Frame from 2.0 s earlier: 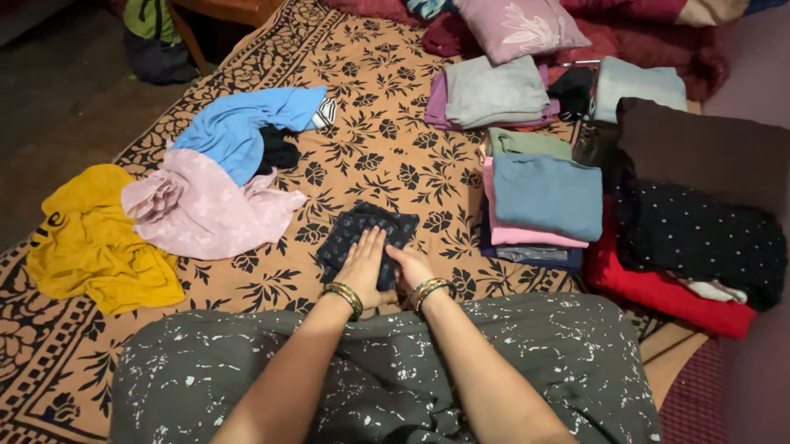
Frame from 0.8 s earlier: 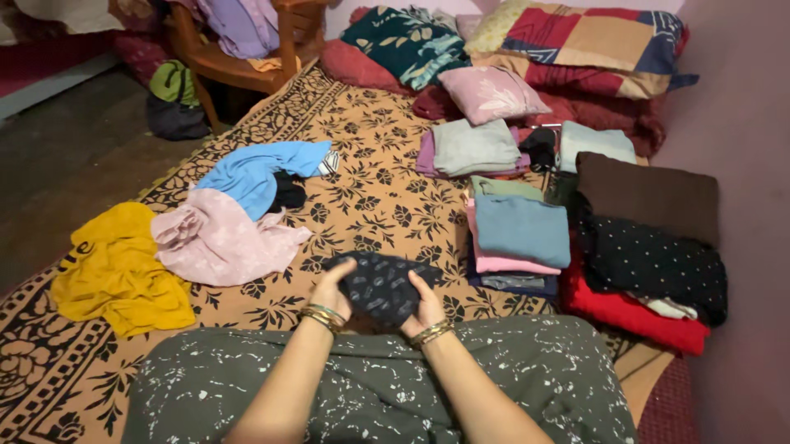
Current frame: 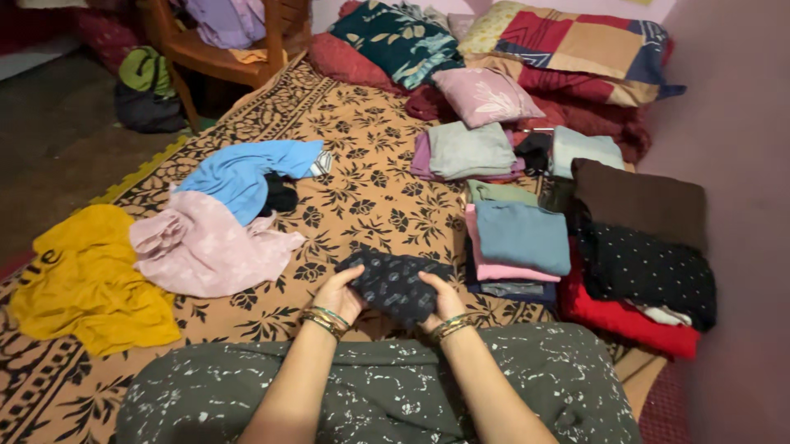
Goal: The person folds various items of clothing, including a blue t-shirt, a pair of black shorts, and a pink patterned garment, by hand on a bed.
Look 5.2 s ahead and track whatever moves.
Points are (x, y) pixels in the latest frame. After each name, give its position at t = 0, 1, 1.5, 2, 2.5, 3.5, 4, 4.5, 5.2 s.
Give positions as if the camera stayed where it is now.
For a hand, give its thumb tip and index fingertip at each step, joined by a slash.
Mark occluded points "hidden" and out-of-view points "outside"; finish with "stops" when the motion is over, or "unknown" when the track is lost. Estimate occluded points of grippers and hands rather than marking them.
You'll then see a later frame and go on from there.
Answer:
black patterned shorts: (394, 285) (434, 254) (480, 248) (664, 344) (632, 380) (651, 394) stops
pink patterned ruffled top: (212, 249) (212, 249) (212, 249) (212, 249) (212, 249) (212, 249) (212, 249) (212, 249) (252, 251)
left hand: (361, 272)/(372, 261) (360, 261)/(370, 261) (353, 260)/(365, 260) (348, 257)/(360, 259) (338, 262)/(349, 265) (346, 273)/(347, 262) (334, 277)/(336, 264) (291, 260)/(277, 262) (338, 255)/(337, 251)
right hand: (423, 273)/(409, 271) (455, 254)/(445, 249) (504, 245)/(492, 238) (678, 359)/(667, 343) (653, 400)/(675, 417) (592, 287)/(599, 276) (397, 325)/(398, 297) (399, 336)/(397, 298) (392, 318)/(397, 289)

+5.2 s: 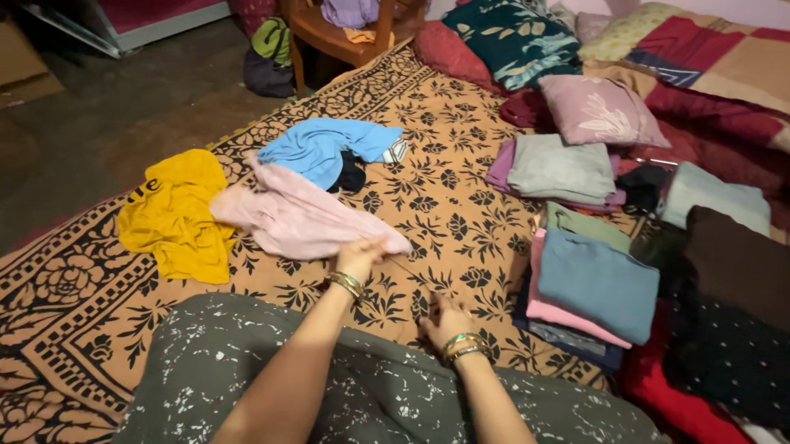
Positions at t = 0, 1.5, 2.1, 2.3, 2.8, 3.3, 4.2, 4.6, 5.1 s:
pink patterned ruffled top: (306, 220) (403, 299) (430, 316) (435, 329) (413, 336) (408, 327) (403, 312) (396, 309) (397, 309)
left hand: (383, 245)/(384, 241) (398, 301)/(412, 269) (400, 304)/(401, 283) (380, 261)/(379, 254) (388, 296)/(381, 277) (405, 308)/(400, 296) (411, 285)/(409, 281) (418, 294)/(419, 288) (425, 300)/(425, 292)
right hand: (422, 325)/(436, 296) (458, 308)/(462, 295) (520, 306)/(515, 280) (539, 308)/(560, 266) (505, 333)/(519, 318) (485, 298)/(495, 287) (457, 299)/(459, 294) (445, 295)/(447, 300) (440, 300)/(442, 290)

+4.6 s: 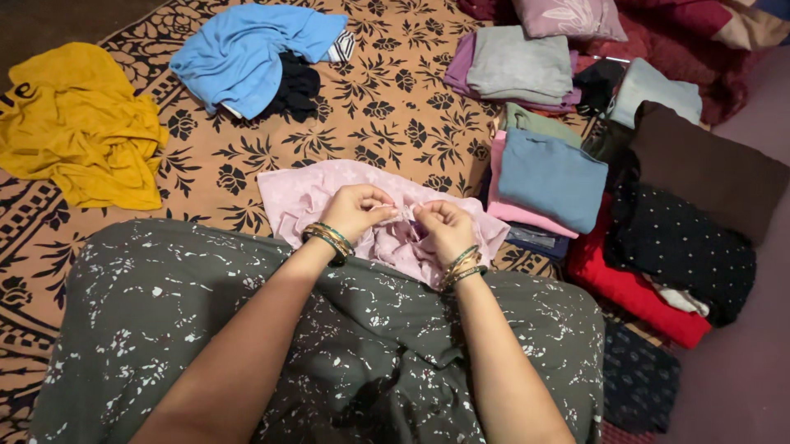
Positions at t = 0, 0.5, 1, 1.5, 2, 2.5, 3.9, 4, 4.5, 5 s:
left hand: (391, 211)/(392, 205) (399, 216)/(399, 208) (394, 212)/(400, 209) (396, 216)/(401, 210) (386, 201)/(393, 199) (395, 230)/(391, 213) (393, 209)/(404, 203) (397, 210)/(407, 205) (398, 211)/(407, 208) (400, 214)/(409, 211)
right hand: (419, 210)/(422, 215) (414, 216)/(416, 206) (417, 215)/(414, 209) (409, 220)/(408, 212) (429, 210)/(427, 206) (493, 197)/(501, 193) (442, 206)/(448, 197) (432, 208)/(437, 200) (421, 212)/(422, 205) (423, 213)/(420, 208)

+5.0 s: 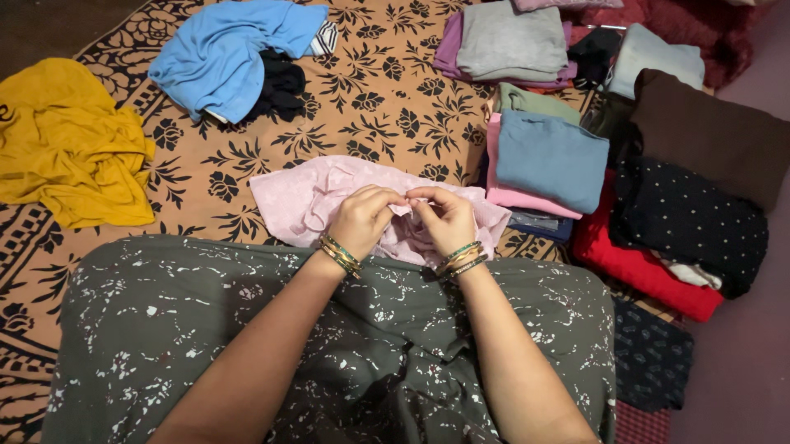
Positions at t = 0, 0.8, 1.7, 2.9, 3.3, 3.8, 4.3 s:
left hand: (390, 206)/(398, 201) (393, 208)/(400, 201) (394, 212)/(398, 205) (385, 200)/(391, 192) (367, 200)/(373, 180) (328, 186)/(316, 172) (315, 164)/(309, 160)
right hand: (414, 202)/(411, 197) (415, 206)/(414, 195) (413, 214)/(416, 211) (407, 204)/(408, 197) (411, 217)/(417, 194) (459, 202)/(467, 191) (489, 201)/(497, 178)

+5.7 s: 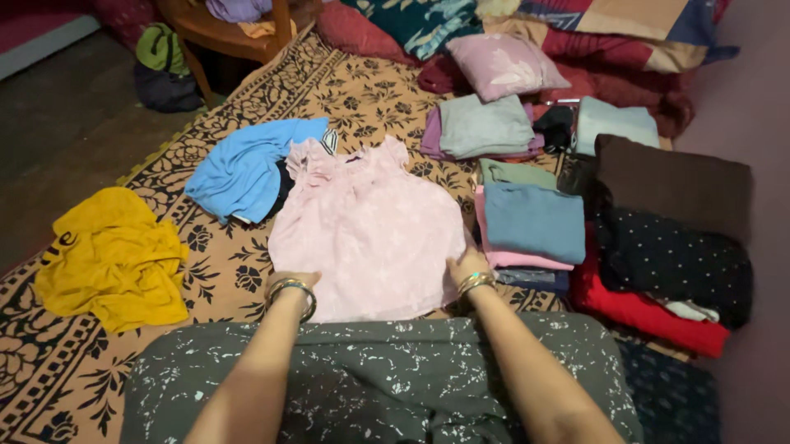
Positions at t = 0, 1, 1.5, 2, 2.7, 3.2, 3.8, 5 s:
pink patterned ruffled top: (367, 234) (368, 249) (366, 243) (371, 238) (383, 230) (375, 228) (373, 225) (382, 228)
left hand: (321, 277)/(303, 284) (294, 272)/(290, 276) (302, 280)/(290, 291) (305, 280)/(291, 282) (382, 278)/(380, 257) (389, 287)/(391, 271) (407, 293)/(407, 290) (412, 292)/(412, 290)
right hand: (449, 261)/(472, 237) (467, 290)/(480, 286) (451, 266)/(458, 256) (406, 310)/(408, 272) (406, 311)/(406, 270) (389, 203)/(389, 206) (331, 160)/(336, 158) (368, 160)/(377, 155)

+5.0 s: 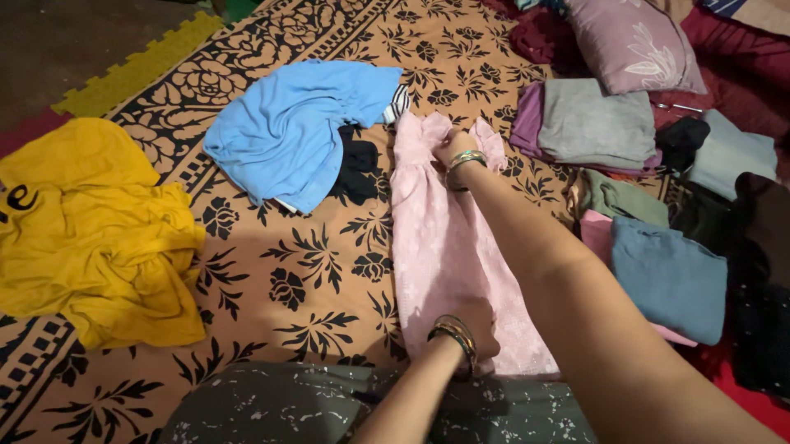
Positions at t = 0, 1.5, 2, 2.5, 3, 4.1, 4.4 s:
pink patterned ruffled top: (451, 247) (468, 267) (462, 255) (469, 271) (472, 272) (460, 257) (464, 263)
left hand: (490, 346)/(485, 339) (453, 346)/(446, 290) (484, 388)/(489, 320) (509, 414)/(519, 375) (502, 340)/(493, 337) (513, 339)/(509, 337) (513, 341)/(508, 340)
right hand: (433, 148)/(444, 142) (509, 340)/(511, 319) (532, 303)/(551, 295) (539, 359)/(552, 348) (575, 338)/(583, 337) (503, 312)/(498, 314) (526, 309)/(528, 298)

